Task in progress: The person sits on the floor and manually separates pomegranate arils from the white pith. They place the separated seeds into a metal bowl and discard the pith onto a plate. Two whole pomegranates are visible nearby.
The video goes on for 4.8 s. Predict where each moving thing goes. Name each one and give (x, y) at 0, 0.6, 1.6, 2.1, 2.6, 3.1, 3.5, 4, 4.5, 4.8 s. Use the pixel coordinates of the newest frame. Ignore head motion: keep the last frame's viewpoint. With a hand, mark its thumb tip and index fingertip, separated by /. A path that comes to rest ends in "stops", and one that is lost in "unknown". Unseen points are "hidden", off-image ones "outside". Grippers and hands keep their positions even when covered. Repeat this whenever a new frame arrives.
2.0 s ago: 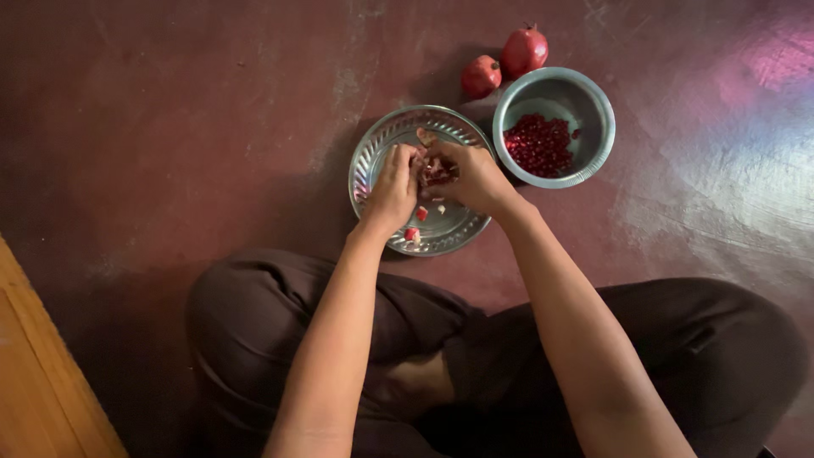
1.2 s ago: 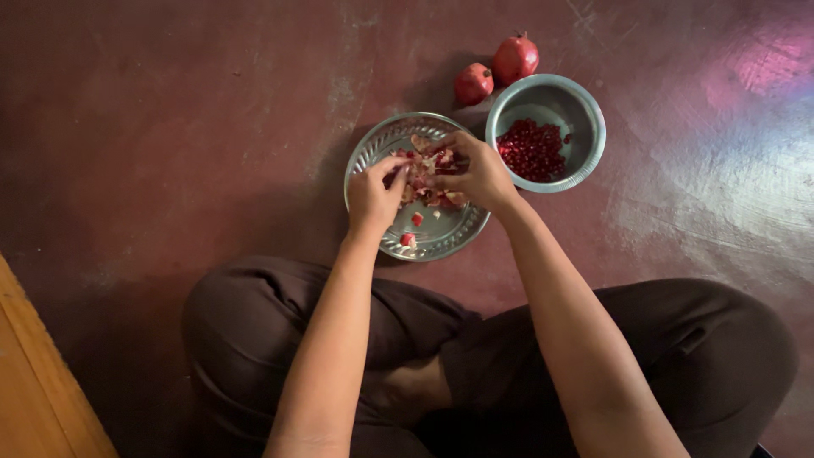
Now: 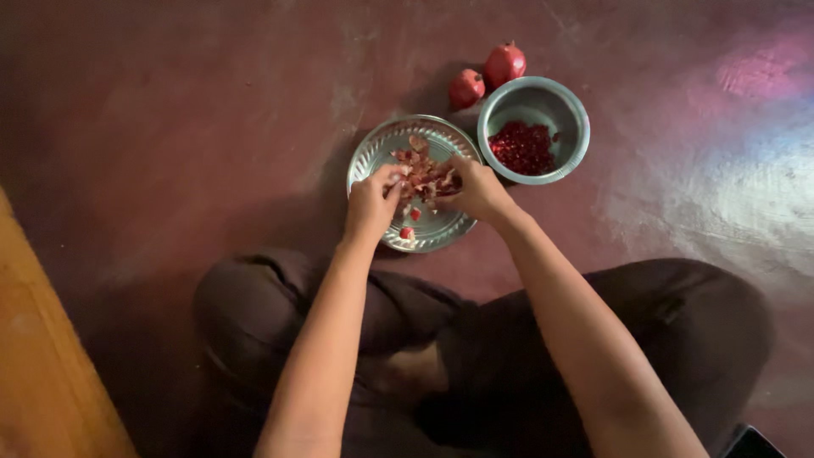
broken pomegranate piece with pith and arils: (448, 183) (460, 182) (424, 190) (411, 181) (405, 186) (406, 188) (407, 184) stops
left hand: (402, 183)/(402, 168) (399, 191)/(398, 175) (422, 190)/(420, 180) (415, 187)/(411, 168) (417, 195)/(409, 167) (415, 198)/(412, 166) (414, 195)/(412, 167) (412, 196)/(418, 172) (408, 189)/(414, 171) (410, 189)/(415, 171)
right hand: (435, 207)/(440, 174) (440, 203)/(456, 172) (418, 210)/(419, 174) (420, 197)/(415, 165) (427, 173)/(417, 169) (425, 180)/(423, 169) (438, 180)/(429, 174) (432, 171)/(430, 175) (506, 132)/(493, 120) (553, 122)/(549, 94)

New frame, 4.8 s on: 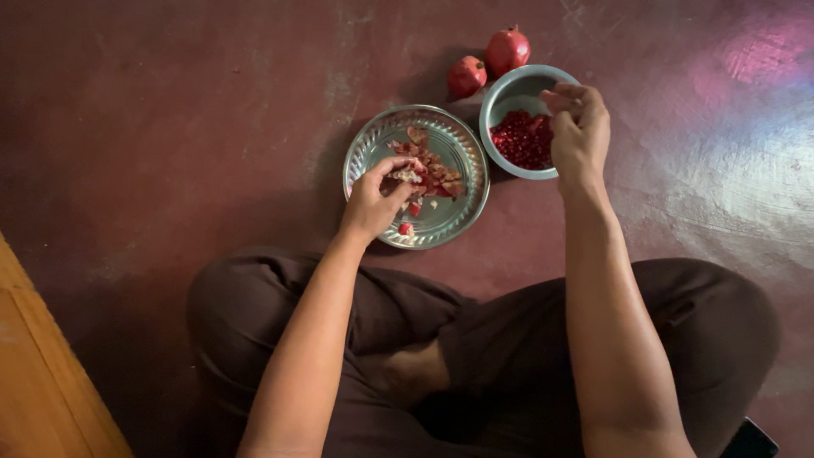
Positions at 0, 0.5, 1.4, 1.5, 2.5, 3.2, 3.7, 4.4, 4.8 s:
broken pomegranate piece with pith and arils: (403, 177) (401, 176) (398, 175) (400, 177) (407, 181) (409, 183) (413, 192) (407, 187) (401, 185)
left hand: (412, 183)/(417, 165) (408, 183)/(411, 161) (406, 183)/(409, 158) (406, 186)/(410, 157) (418, 182)/(421, 167) (417, 184)/(421, 168) (410, 186)/(419, 181) (415, 182)/(414, 185) (413, 183)/(410, 181)
right hand: (563, 114)/(559, 84) (519, 120)/(522, 93) (434, 159)/(432, 150) (427, 162)/(427, 151) (425, 179)/(422, 163) (426, 180)/(422, 169) (424, 187)/(420, 179) stops

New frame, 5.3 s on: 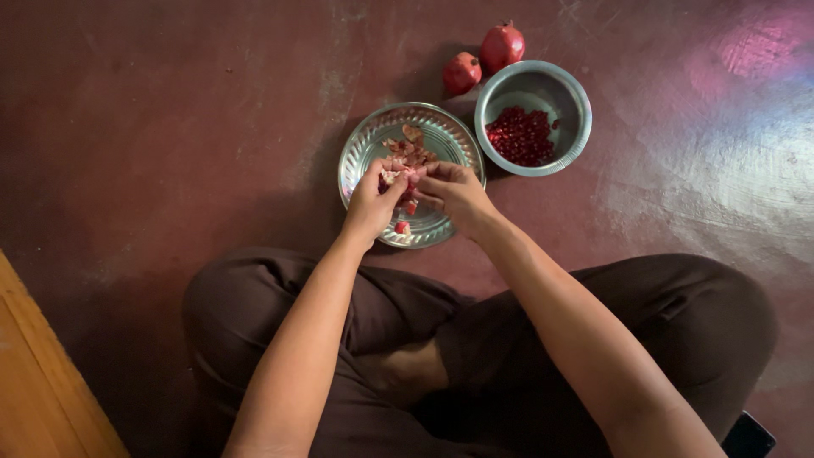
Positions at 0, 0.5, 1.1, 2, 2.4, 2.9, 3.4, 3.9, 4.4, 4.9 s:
left hand: (405, 177)/(404, 172) (410, 176)/(410, 172) (416, 192)/(400, 159) (407, 186)/(402, 165) (403, 181)/(392, 163) (407, 180)/(397, 165) (409, 180)/(401, 168) (409, 178)/(408, 169) (412, 177)/(411, 165) (403, 166)/(415, 159)
right hand: (419, 179)/(420, 176) (428, 171)/(426, 169) (426, 193)/(416, 182) (423, 196)/(425, 182) (432, 178)/(429, 170) (562, 116)/(547, 88) (500, 127)/(503, 108) (417, 184)/(417, 170) (423, 182)/(425, 171) (425, 173)/(425, 165)

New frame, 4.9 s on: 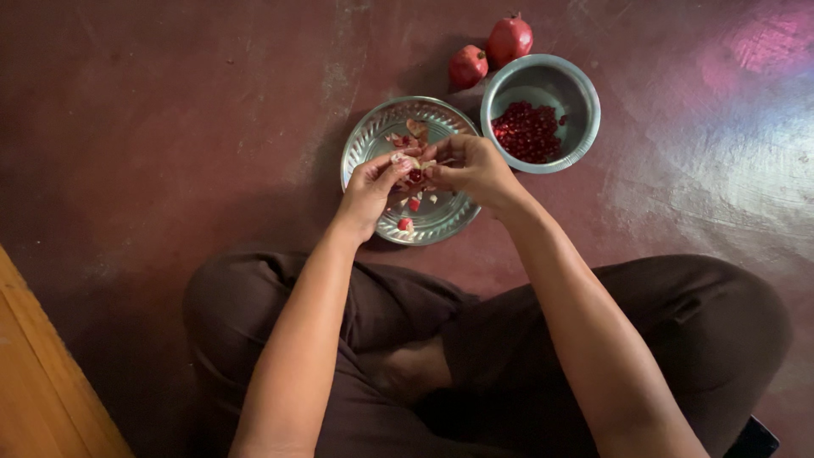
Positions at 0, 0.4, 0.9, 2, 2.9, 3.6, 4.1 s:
broken pomegranate piece with pith and arils: (411, 169) (410, 165) (413, 171) (400, 168) (383, 160) (398, 174) (411, 177)
left hand: (406, 161)/(418, 154) (397, 154)/(417, 149) (406, 165)/(405, 166) (411, 171)/(406, 170) (395, 156)/(392, 155) (404, 165)/(414, 158) (411, 168)/(413, 153)
right hand: (429, 168)/(428, 160) (433, 161)/(430, 150) (430, 165)/(429, 154) (422, 169)/(420, 158) (448, 147)/(448, 138) (474, 128)/(473, 115) (428, 174)/(428, 164)

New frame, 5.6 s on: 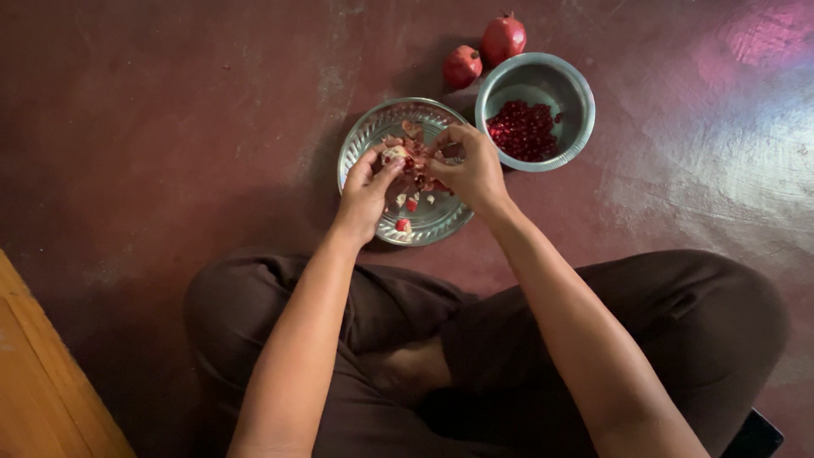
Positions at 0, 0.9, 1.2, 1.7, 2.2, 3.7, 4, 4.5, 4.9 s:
right hand: (429, 165)/(435, 153) (418, 168)/(420, 156) (419, 160)/(422, 151) (413, 170)/(413, 160) (422, 169)/(420, 162) (412, 178)/(411, 161) (432, 172)/(430, 155) (540, 103)/(534, 92) (435, 159)/(430, 143)

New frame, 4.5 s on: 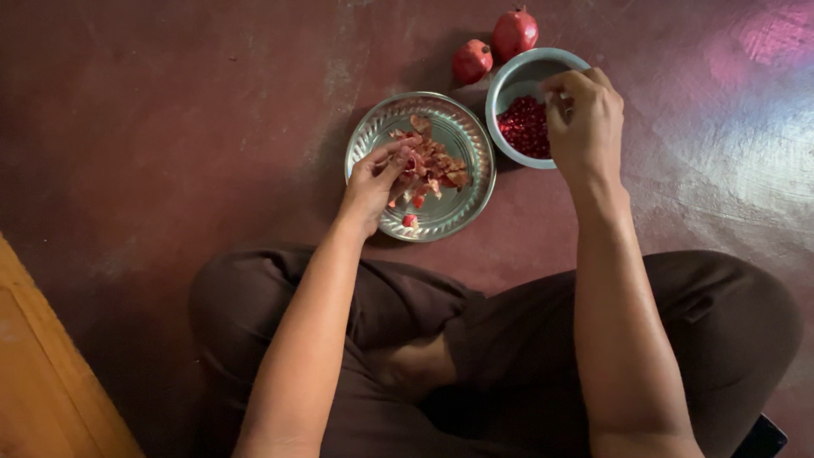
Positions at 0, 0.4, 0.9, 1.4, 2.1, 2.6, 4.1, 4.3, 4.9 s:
broken pomegranate piece with pith and arils: (399, 163) (408, 160) (417, 157) (409, 156) (412, 155) (416, 159) (412, 164) stops
left hand: (407, 151)/(417, 142) (394, 144)/(419, 141) (407, 157)/(415, 140) (412, 159)/(412, 144) (412, 160)/(413, 144) (412, 159)/(416, 145) (401, 150)/(415, 161) (404, 152)/(414, 171) (401, 151)/(419, 166)
right hand: (551, 97)/(546, 85) (442, 153)/(438, 137) (412, 168)/(425, 154) (423, 164)/(419, 154) (428, 156)/(417, 161) (426, 170)/(421, 165) (425, 166)/(421, 165) (423, 169)/(421, 166) (426, 162)/(424, 165)

